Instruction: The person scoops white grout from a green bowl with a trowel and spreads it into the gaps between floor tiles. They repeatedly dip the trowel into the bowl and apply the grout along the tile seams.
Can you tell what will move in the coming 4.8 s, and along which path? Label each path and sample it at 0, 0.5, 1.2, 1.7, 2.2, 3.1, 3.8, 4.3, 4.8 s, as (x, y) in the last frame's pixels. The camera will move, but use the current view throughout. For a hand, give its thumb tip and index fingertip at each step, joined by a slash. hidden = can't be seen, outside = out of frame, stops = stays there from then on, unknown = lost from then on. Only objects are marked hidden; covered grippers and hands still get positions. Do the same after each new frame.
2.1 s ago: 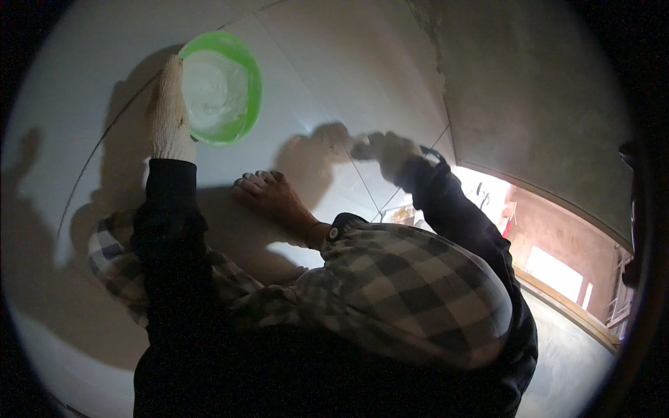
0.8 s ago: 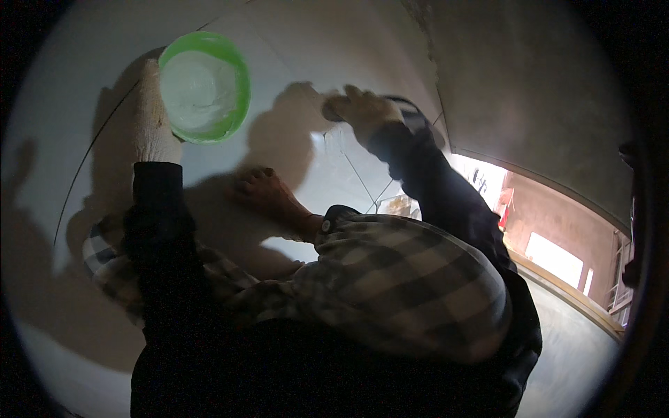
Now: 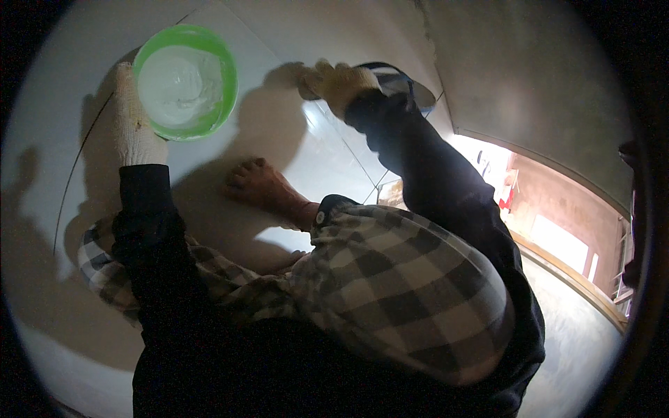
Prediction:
green bowl of white grout: (185, 83) (186, 80) (188, 80) (205, 81) (204, 87) (209, 87) (204, 87) (214, 83) (217, 87)
flip-flop sandal with blue strap: (374, 86) (386, 166) (384, 183) outside outside (386, 84) (398, 84) (413, 182) (400, 124)
left hand: (127, 74)/(138, 64) (127, 71)/(138, 61) (129, 67)/(146, 63) (147, 76)/(160, 66) (141, 87)/(168, 77) (145, 76)/(166, 70) (142, 69)/(156, 67) (153, 53)/(175, 53) (165, 46)/(184, 55)
right hand: (331, 94)/(313, 79) (374, 163)/(371, 148) (367, 181)/(354, 160) (325, 7)/outside outside (362, 88)/(340, 82) (354, 84)/(338, 75) (389, 178)/(381, 157) (348, 134)/(345, 127)

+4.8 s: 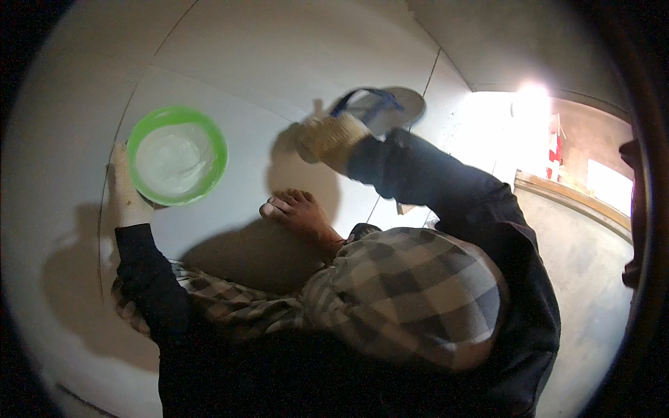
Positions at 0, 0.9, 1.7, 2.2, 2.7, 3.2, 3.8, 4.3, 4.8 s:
green bowl of white grout: (177, 156) (234, 150) (255, 141) (231, 129) (204, 132) (201, 132) (201, 130) (197, 135) (191, 135)
flip-flop sandal with blue strap: (368, 114) (328, 141) (312, 158) (405, 179) (368, 176) (368, 140) (410, 162) (389, 182) (401, 213)
left hand: (118, 150)/(142, 142) (194, 158)/(211, 147) (253, 171)/(225, 159) (205, 152)/(204, 143) (162, 155)/(171, 139) (154, 154)/(166, 140) (154, 153)/(168, 136) (147, 156)/(162, 137) (140, 160)/(150, 144)
right hand: (313, 147)/(310, 140) (325, 132)/(323, 112) (283, 161)/(265, 138) (399, 179)/(391, 160) (361, 181)/(344, 153) (349, 153)/(325, 138) (371, 167)/(366, 157) (385, 181)/(367, 157) (395, 222)/(393, 214)

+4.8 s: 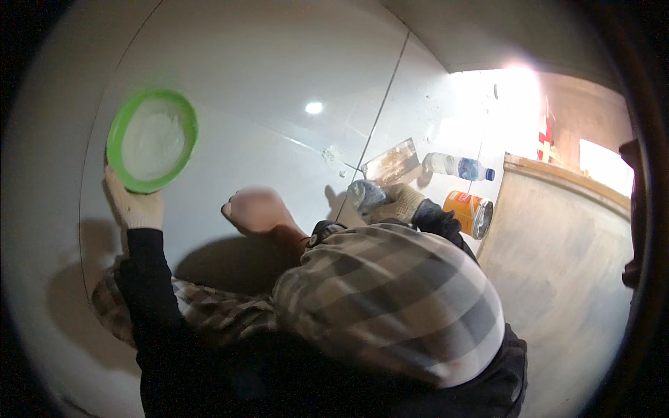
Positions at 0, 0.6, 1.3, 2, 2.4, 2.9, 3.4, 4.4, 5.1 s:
green bowl of white grout: (153, 139) (140, 176) stops
flip-flop sandal with blue strap: (378, 203) (391, 170) (388, 187) (369, 147) (394, 170) (402, 200) (397, 224) (377, 203) (317, 105)
left hand: (107, 168)/(118, 151) (102, 221)/(104, 209) (104, 288)/(97, 288) (100, 281)/(92, 282) (100, 284)/(93, 283) (99, 282)/(96, 282) (112, 228)/(105, 220) (111, 245)/(105, 236) (107, 254)/(101, 245)
right hand: (371, 213)/(370, 205) (384, 166)/(369, 140) (384, 188)/(367, 167) (317, 161)/(308, 154) (343, 178)/(335, 169) (393, 196)/(382, 181) (390, 208)/(383, 193) (355, 199)/(351, 177) (255, 134)/(256, 132)

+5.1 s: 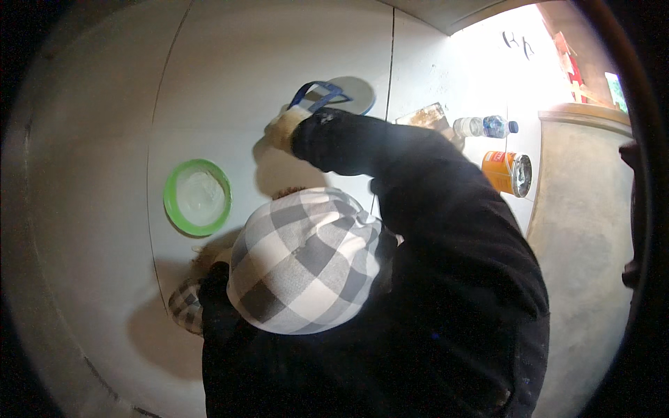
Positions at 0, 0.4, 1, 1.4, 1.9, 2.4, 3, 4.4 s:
green bowl of white grout: (198, 198) (198, 198) (198, 198) (198, 198) (198, 198) (196, 199) (190, 174) hidden
flip-flop sandal with blue strap: (329, 102) (443, 160) (413, 140) (418, 165) (407, 202) (415, 191) (401, 173) (371, 77)
left hand: (177, 262)/(171, 256) (176, 267)/(171, 262) (171, 280)/(165, 275) (171, 288)/(165, 283) (193, 257)/(193, 248) (180, 230)/(187, 217) (177, 203)/(190, 191) unknown
right hand: (283, 140)/(284, 139) (406, 175)/(400, 168) (367, 161)/(365, 159) (413, 171)/(398, 158) (394, 193)/(389, 185) (412, 170)/(408, 170) (422, 153)/(382, 151) (408, 39)/(341, 35)

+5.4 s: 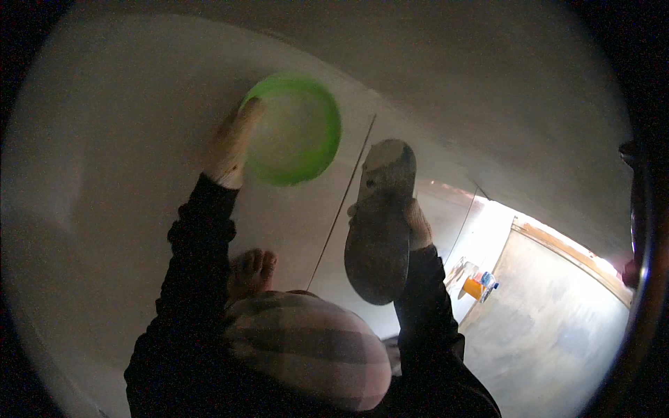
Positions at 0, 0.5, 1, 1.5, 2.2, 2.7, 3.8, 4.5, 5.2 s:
green bowl of white grout: (291, 130) (291, 114) (225, 126) (226, 122) (250, 115) (253, 116) (239, 118) (198, 138) (182, 142)
flip-flop sandal with blue strap: (380, 222) (351, 199) (331, 308) (320, 281) (360, 252) (357, 240) (352, 239) (363, 120) (333, 107)
left hand: (243, 117)/(250, 106) (258, 91)/(259, 74) (194, 146)/(184, 118) (200, 128)/(194, 111) (209, 142)/(215, 125) (238, 165)/(214, 111) (199, 162)/(204, 150) (170, 186)/(172, 166) (158, 182)/(170, 166)
right hand: (401, 198)/(369, 177) (344, 217)/(327, 180) (351, 266)/(328, 249) (346, 254)/(320, 243) (361, 248)/(368, 228) (349, 233)/(377, 209) (351, 239)/(359, 206) (343, 113)/(329, 90) (295, 101)/(283, 83)

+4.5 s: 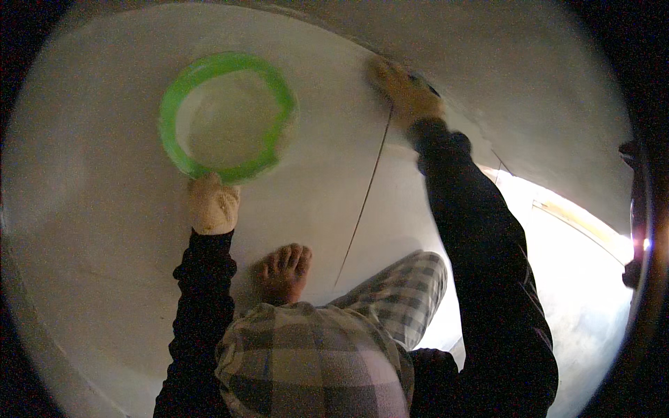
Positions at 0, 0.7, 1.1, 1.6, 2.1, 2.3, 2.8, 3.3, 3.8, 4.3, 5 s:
green bowl of white grout: (227, 117) (212, 124) (204, 130) (207, 124) (202, 119) (204, 116) (196, 121) (213, 112) (231, 113) (298, 130) (301, 128)
flip-flop sandal with blue strap: (408, 89) (375, 76) (466, 164) (429, 125) (489, 186) (481, 196) (432, 173) (380, 140) (414, 204) (409, 206) (420, 198)
left hand: (206, 173)/(203, 151) (189, 171)/(199, 151) (184, 176)/(187, 159) (189, 176)/(191, 153) (184, 158)/(186, 141) (190, 155)/(188, 141) (182, 159)/(181, 146) (199, 149)/(199, 136) (227, 170)/(218, 154) (294, 174)/(267, 137) (289, 168)/(269, 128)
right hand: (386, 82)/(370, 58) (337, 71)/(321, 52) (470, 163)/(469, 141) (411, 126)/(396, 103) (485, 173)/(488, 169) (492, 181)/(497, 180) (453, 161)/(450, 153) (396, 112)/(393, 108) (412, 211)/(422, 191) (403, 210)/(411, 181) (414, 196)/(420, 176)

